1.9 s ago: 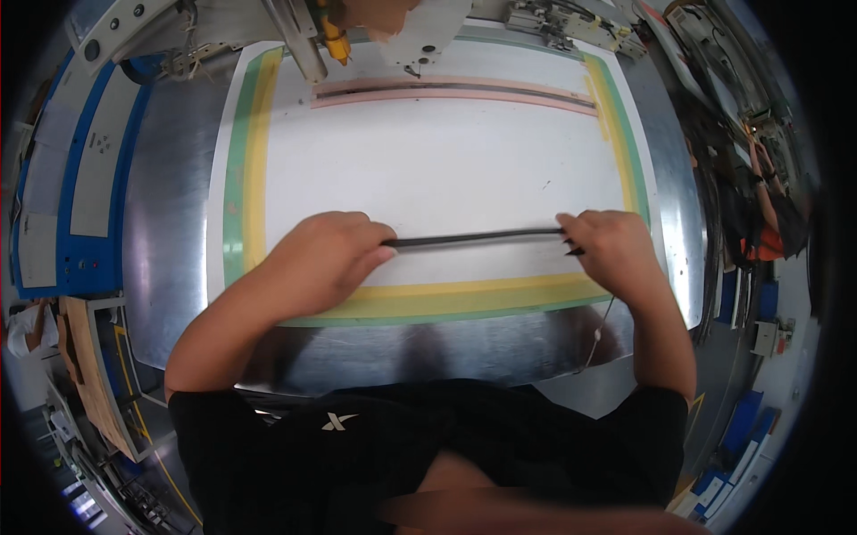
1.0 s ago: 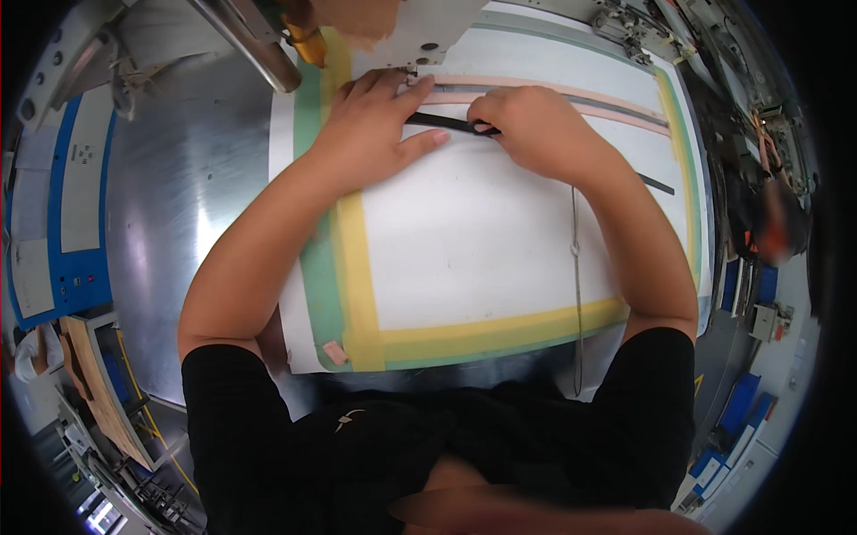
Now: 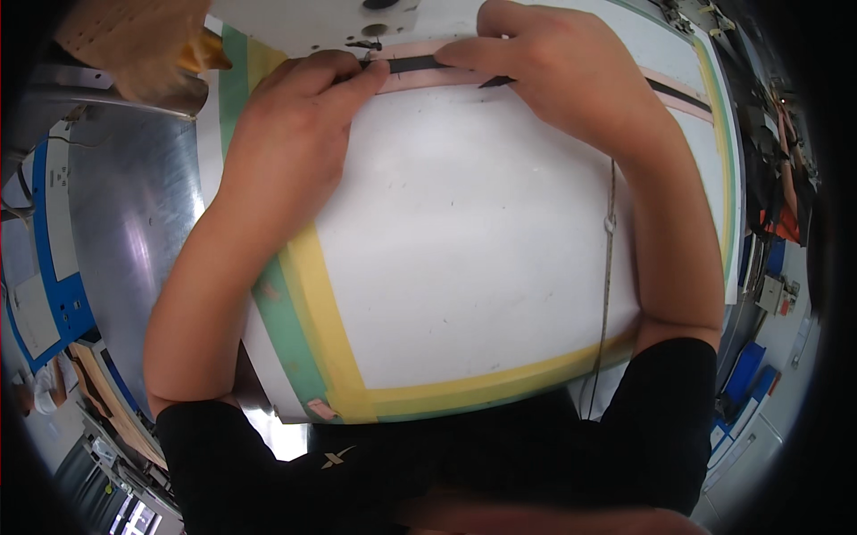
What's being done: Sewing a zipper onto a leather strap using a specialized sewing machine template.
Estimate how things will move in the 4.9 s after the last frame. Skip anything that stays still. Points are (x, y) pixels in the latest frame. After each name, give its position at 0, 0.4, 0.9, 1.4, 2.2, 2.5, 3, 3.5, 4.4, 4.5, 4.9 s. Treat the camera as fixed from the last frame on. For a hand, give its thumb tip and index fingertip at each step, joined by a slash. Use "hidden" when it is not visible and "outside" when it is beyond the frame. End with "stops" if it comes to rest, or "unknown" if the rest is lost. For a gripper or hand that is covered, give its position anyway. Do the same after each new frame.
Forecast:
black zipper strip with metal clasp: (426, 62) (633, 81) (632, 80) (639, 81) (420, 51) (475, 57) (548, 59) (568, 69) (544, 67) (569, 71) (558, 66)
white sewing template with taped edges: (489, 194) (489, 194) (489, 194) (489, 194) (489, 194) (489, 194) (489, 194) (489, 194) (512, 202) (514, 202) (522, 202)
black thread snips on cord: (502, 80) (484, 89) (472, 86) (483, 65) hidden hidden hidden hidden (583, 115) (521, 116) (477, 115)
left hand: (347, 100)/(383, 69) (333, 111)/(377, 66) (324, 107)/(376, 63) (331, 112)/(382, 68) (321, 91)/(381, 50) (330, 97)/(394, 54) (299, 100)/(360, 57) (305, 115)/(357, 70) (382, 111)/(394, 58) (384, 113)/(391, 60) (384, 126)/(383, 76)
right hand: (501, 65)/(468, 63) (476, 72)/(437, 68) (473, 65)/(426, 66) (475, 53)/(446, 40) (493, 47)/(530, 5) (597, 71)/(631, 46) (675, 96)/(708, 97) (704, 104)/(721, 102) (599, 108)/(576, 79) (540, 106)/(506, 76) (490, 105)/(453, 84)

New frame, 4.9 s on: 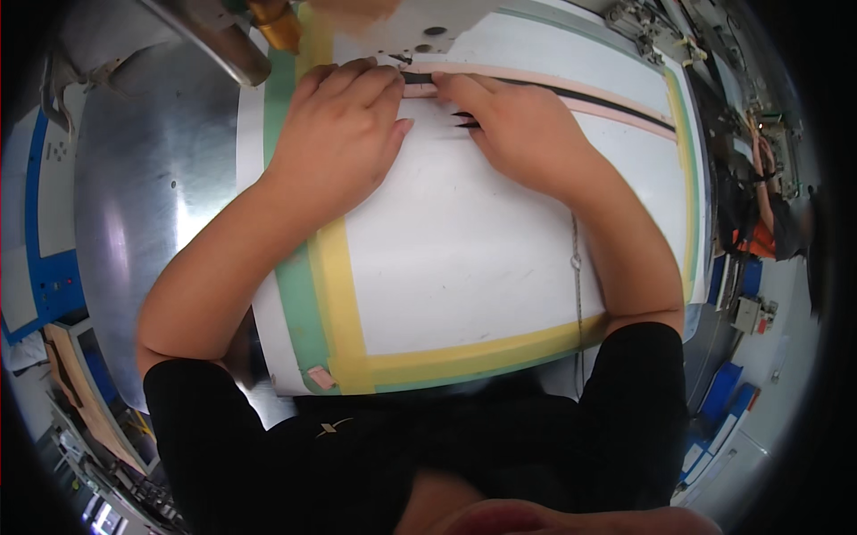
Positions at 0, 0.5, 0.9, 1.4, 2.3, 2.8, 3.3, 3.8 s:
black zipper strip with metal clasp: (536, 86) (556, 91) (534, 87) (549, 89) (546, 87) (562, 93) (541, 92) (537, 91)
white sewing template with taped edges: (502, 194) (484, 201) (488, 204) (511, 194) (511, 194) (511, 194) (500, 197) (488, 195)
black thread snips on cord: (470, 122) (460, 117) (458, 124) (413, 135) (669, 133) (519, 118) (454, 123) (446, 122)
left hand: (395, 124)/(399, 85) (390, 134)/(393, 90) (396, 136)/(391, 78) (381, 130)/(382, 72) (383, 130)/(383, 70) (397, 132)/(388, 75) stops
right hand: (480, 114)/(453, 96) (475, 108)/(452, 94) (473, 116)/(442, 98) (431, 127)/(423, 114) (667, 135)/(670, 132) (537, 122)/(527, 88) (475, 123)/(454, 83) (471, 123)/(454, 84)

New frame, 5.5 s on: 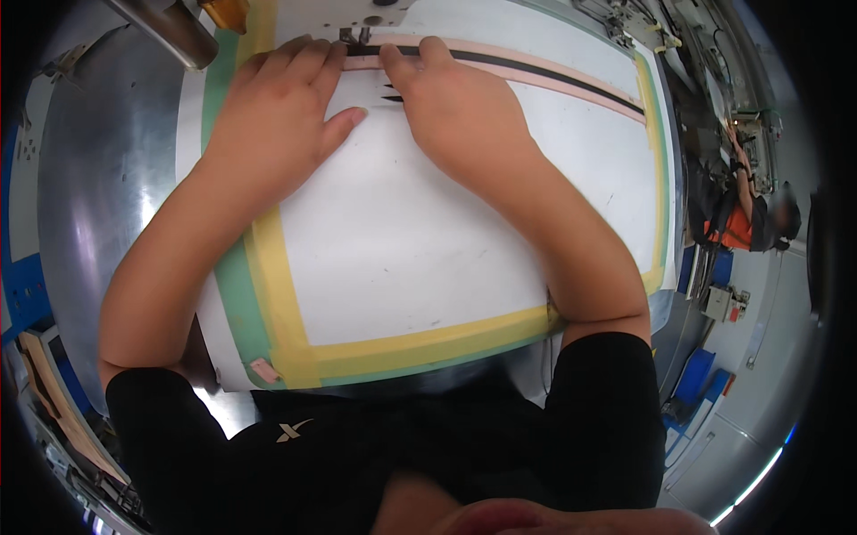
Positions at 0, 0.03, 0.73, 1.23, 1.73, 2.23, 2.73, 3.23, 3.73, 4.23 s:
black zipper strip with metal clasp: (495, 62) (497, 60) (520, 67) (501, 61) (471, 54) (442, 50) (436, 45) (403, 42) (351, 45) (315, 47)
white sewing template with taped edges: (462, 174) (463, 172) (469, 168) (463, 166) (444, 164) (423, 164) (419, 164) (395, 166) (365, 170) (335, 171)
black thread snips on cord: (396, 94) (397, 94) (465, 92) (438, 90) (490, 91) (458, 89) (513, 90) (481, 89) (516, 95) (485, 90)
left hand: (342, 107)/(335, 47) (341, 107)/(336, 47) (378, 110)/(365, 53) (413, 112)/(390, 52) (422, 112)/(391, 49) (445, 117)/(417, 50) (451, 112)/(421, 44) (466, 116)/(439, 46) (459, 114)/(430, 47) (466, 116)/(438, 47)
right hand: (422, 95)/(405, 53) (422, 95)/(405, 52) (485, 97)/(473, 58) (468, 93)/(458, 56) (514, 96)/(501, 58) (482, 95)/(473, 60) (538, 98)/(526, 66) (505, 98)/(500, 74) (540, 101)/(529, 76) (511, 99)/(499, 66)

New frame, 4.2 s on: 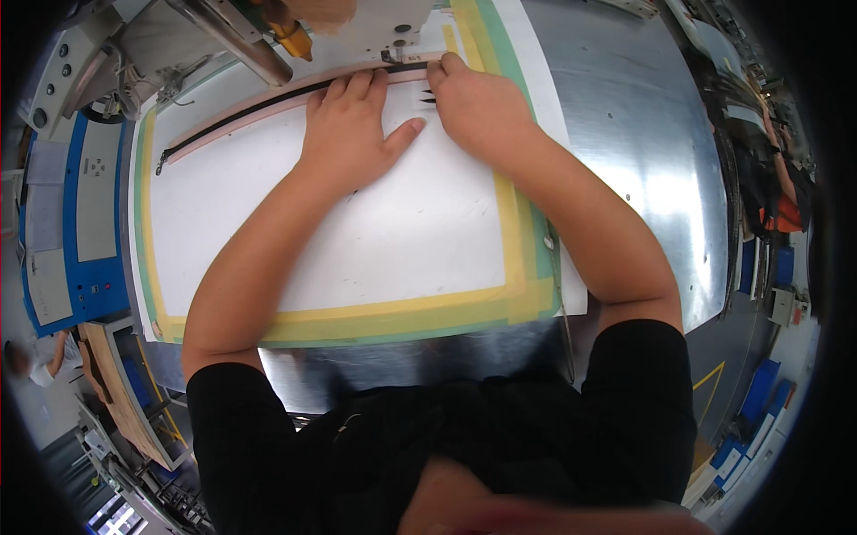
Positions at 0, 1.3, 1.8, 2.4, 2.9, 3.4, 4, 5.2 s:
black zipper strip with metal clasp: (281, 98) (260, 107) (282, 95) (273, 99) (278, 97) (285, 95) (353, 77) (453, 65)
white sewing template with taped edges: (319, 185) (297, 193) (318, 182) (318, 182) (310, 180) (326, 179) (370, 181) (463, 178)
black thread snips on cord: (431, 96) (456, 94) (491, 66) (469, 60) (478, 84) (482, 81) (548, 74) (342, 157)
left hand: (412, 123)/(379, 72) (337, 122)/(314, 90) (355, 119)/(332, 82) (362, 117)/(339, 80) (353, 116)/(323, 92) (351, 116)/(313, 97) (253, 150)/(228, 124) (327, 153)/(324, 87)
right hand: (455, 98)/(442, 72) (464, 99)/(445, 67) (494, 85)/(494, 60) (470, 69)/(472, 52) (481, 90)/(466, 66) (490, 88)/(476, 63) (549, 81)/(543, 66) (365, 154)/(356, 144)

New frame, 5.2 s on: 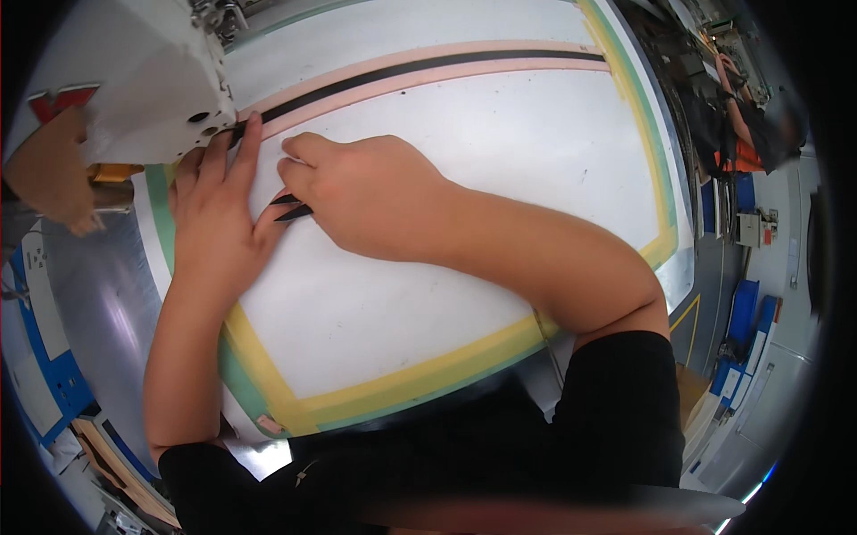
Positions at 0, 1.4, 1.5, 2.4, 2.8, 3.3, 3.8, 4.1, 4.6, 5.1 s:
black zipper strip with metal clasp: (415, 66) (393, 69) (392, 69) (417, 66) (418, 65) (421, 64) (418, 64) (415, 66) (410, 67) (393, 73)
white sewing template with taped edges: (435, 194) (423, 199) (422, 200) (439, 204) (441, 205) (442, 204) (440, 203) (438, 204) (436, 204) (421, 207)
black thread snips on cord: (297, 207) (311, 186) (310, 188) (290, 195) (290, 194) (288, 195) (288, 194) (287, 194) (294, 196) (309, 192)
left hand: (276, 201)/(256, 119) (267, 206)/(228, 146) (261, 207)/(229, 146) (249, 204)/(224, 145) stops
right hand: (325, 197)/(311, 186) (341, 183)/(311, 136) (344, 183)/(311, 137) (329, 189)/(303, 148) (329, 189)/(312, 154) (328, 190)/(307, 153) (327, 191)/(311, 151) (329, 188)/(303, 149) (338, 190)/(314, 144) (345, 186)/(305, 144)

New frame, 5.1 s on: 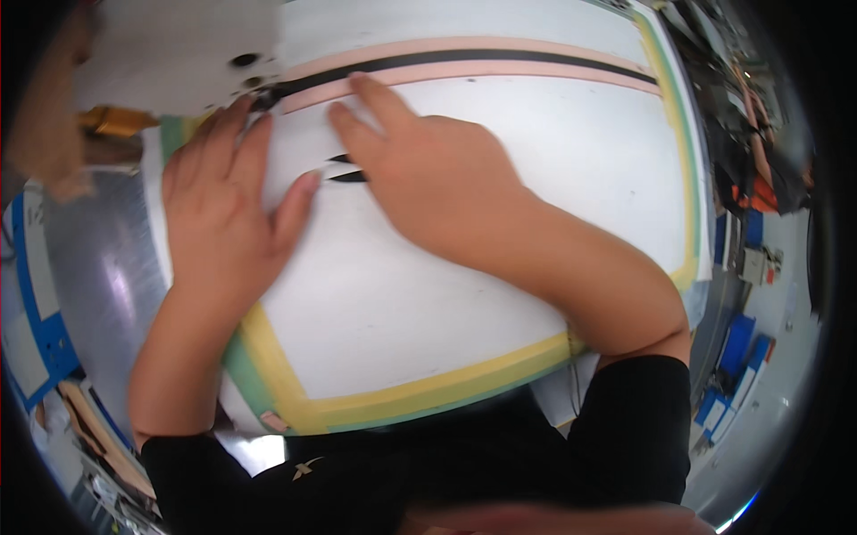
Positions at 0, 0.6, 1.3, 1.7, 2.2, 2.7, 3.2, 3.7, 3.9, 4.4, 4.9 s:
black zipper strip with metal clasp: (462, 55) (469, 52) (472, 50) (468, 52) (482, 48) (474, 53) (467, 50) (467, 51) (465, 50) (467, 52) (496, 52)
black thread snips on cord: (351, 170) (363, 162) (358, 161) (359, 147) (358, 111) (360, 112) (361, 119) (363, 119) (362, 119) (361, 117) (369, 108)
left hand: (289, 178)/(260, 112) (313, 171)/(277, 101) (318, 174)/(278, 89) (320, 170)/(276, 89) (318, 153)/(277, 77) (327, 157)/(279, 81) (326, 159)/(278, 81) unknown
right hand: (392, 168)/(352, 116) (398, 159)/(362, 110) (393, 153)/(367, 115) (391, 146)/(381, 128) (356, 131)/(345, 80) (377, 115)/(372, 106) (372, 119)/(370, 104) (372, 120)/(370, 106) (370, 122)/(371, 108) (371, 118)/(370, 107) (390, 108)/(380, 95)

